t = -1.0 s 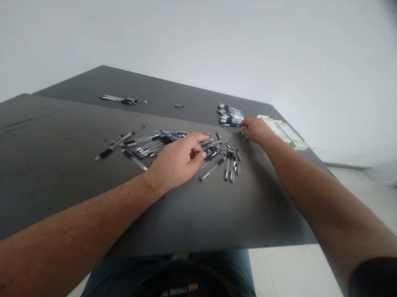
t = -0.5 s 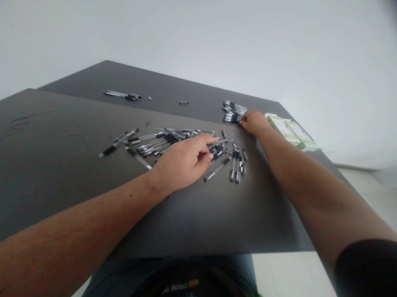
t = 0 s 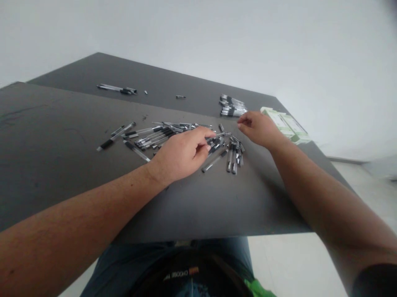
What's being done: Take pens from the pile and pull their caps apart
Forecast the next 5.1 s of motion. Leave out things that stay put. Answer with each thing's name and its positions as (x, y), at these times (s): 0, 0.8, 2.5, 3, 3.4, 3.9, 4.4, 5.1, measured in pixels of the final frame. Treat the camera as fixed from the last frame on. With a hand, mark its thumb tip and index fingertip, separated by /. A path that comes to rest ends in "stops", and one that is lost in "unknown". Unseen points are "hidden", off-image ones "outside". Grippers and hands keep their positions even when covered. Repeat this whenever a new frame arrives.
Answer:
clear pen barrel with black grip: (215, 161) (210, 164) (247, 136) (246, 136) (246, 137) (246, 137) (244, 137) (240, 143)
thin black ink refill: hidden hidden hidden hidden (190, 119) (191, 119) (204, 124) (215, 138)
right hand: (239, 126)/(237, 126) (216, 159)/(212, 162) (243, 146)/(243, 145) (242, 147)/(241, 146) (243, 147)/(241, 146) (243, 147)/(240, 148) (241, 148)/(238, 148) (240, 153)/(238, 152)

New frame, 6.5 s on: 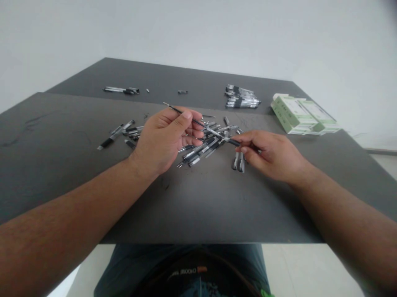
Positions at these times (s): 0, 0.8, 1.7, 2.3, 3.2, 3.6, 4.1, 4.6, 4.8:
clear pen barrel with black grip: (243, 145) (243, 147) (237, 148) (243, 139) (241, 142) (240, 143) (240, 143) (234, 149) (231, 153)
small silver pen tip: hidden hidden hidden hidden (196, 118) (195, 121) (198, 117) (215, 127) (214, 147)
left hand: (197, 105)/(199, 119) (199, 106)/(200, 120) (204, 135)/(220, 132) (210, 133)/(205, 134) (193, 105)/(195, 122) (168, 76)/(193, 117) (183, 95)/(195, 116) (208, 151)/(212, 132) (211, 153)/(214, 147)
right hand: (244, 149)/(229, 143) (243, 149)/(230, 143) (235, 155)/(242, 149) (240, 144)/(248, 138) (237, 149)/(243, 138) (236, 150)/(241, 138) (238, 148)/(240, 137) (236, 155)/(232, 144) (237, 159)/(229, 149)

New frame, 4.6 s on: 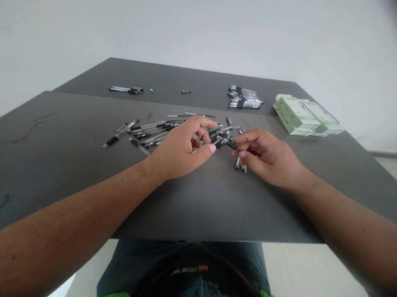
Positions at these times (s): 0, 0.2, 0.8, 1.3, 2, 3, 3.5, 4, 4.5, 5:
clear pen barrel with black grip: (238, 148) (234, 153) stops
small silver pen tip: (219, 127) (217, 146) (219, 152) stops
left hand: (211, 150)/(216, 132) (214, 152)/(217, 146) (212, 150)/(213, 153) stops
right hand: (239, 155)/(235, 143) (240, 158)/(232, 149) (235, 156)/(227, 155) (239, 157)/(237, 157) (238, 157)/(235, 155) (238, 158)/(238, 156) (237, 155)/(236, 160) (238, 154)/(232, 153) (240, 158)/(235, 152) (237, 158)/(235, 154)

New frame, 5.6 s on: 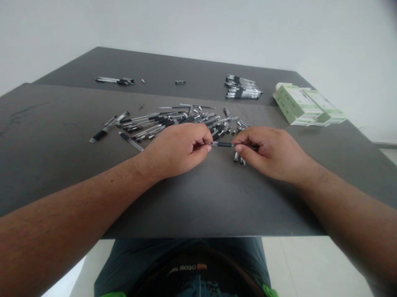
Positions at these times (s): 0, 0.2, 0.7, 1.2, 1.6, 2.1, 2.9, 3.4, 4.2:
clear pen barrel with black grip: (231, 145) (231, 145) (232, 147) (230, 147) (230, 148) (239, 133) (248, 121) (255, 108) (258, 100)
left hand: (205, 147)/(207, 147) (205, 146)/(207, 145) (205, 145)/(207, 147) (205, 145)/(207, 148) (205, 146)/(207, 148) (194, 129)/(199, 126) (182, 124)/(188, 122) (190, 130)/(194, 128) (229, 131)/(230, 129)
right hand: (238, 148)/(233, 150) (237, 149)/(233, 150) (236, 151)/(235, 151) (234, 149)/(233, 150) (235, 151)/(235, 152) (242, 135)/(235, 136) (250, 123)/(245, 125) (259, 112)/(251, 113) (262, 104)/(253, 106)

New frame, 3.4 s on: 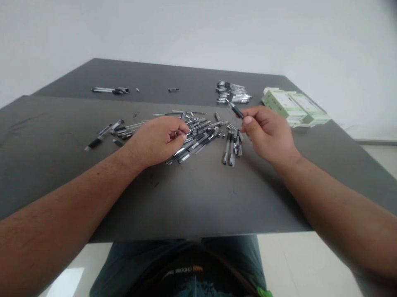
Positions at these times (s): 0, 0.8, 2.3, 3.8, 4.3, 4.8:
clear pen barrel with black grip: (240, 114) (243, 106) (239, 108) (224, 137) (223, 142) (223, 142)
small silver pen tip: hidden hidden hidden (193, 127) (199, 135) (199, 136)
left hand: (181, 136)/(185, 134) (220, 135)/(221, 133) (218, 137)/(220, 136) (196, 129)/(191, 126) (201, 138)/(197, 135) (202, 140)/(197, 136)
right hand: (243, 117)/(237, 118) (246, 109)/(240, 111) (243, 113)/(235, 113) (229, 142)/(220, 140) (229, 146)/(225, 147) (229, 145)/(225, 147)

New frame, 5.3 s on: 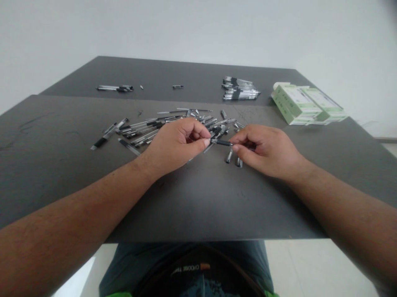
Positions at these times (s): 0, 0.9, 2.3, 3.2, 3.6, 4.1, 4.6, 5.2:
left hand: (209, 143)/(208, 140) (210, 145)/(210, 145) (207, 147)/(211, 147) stops

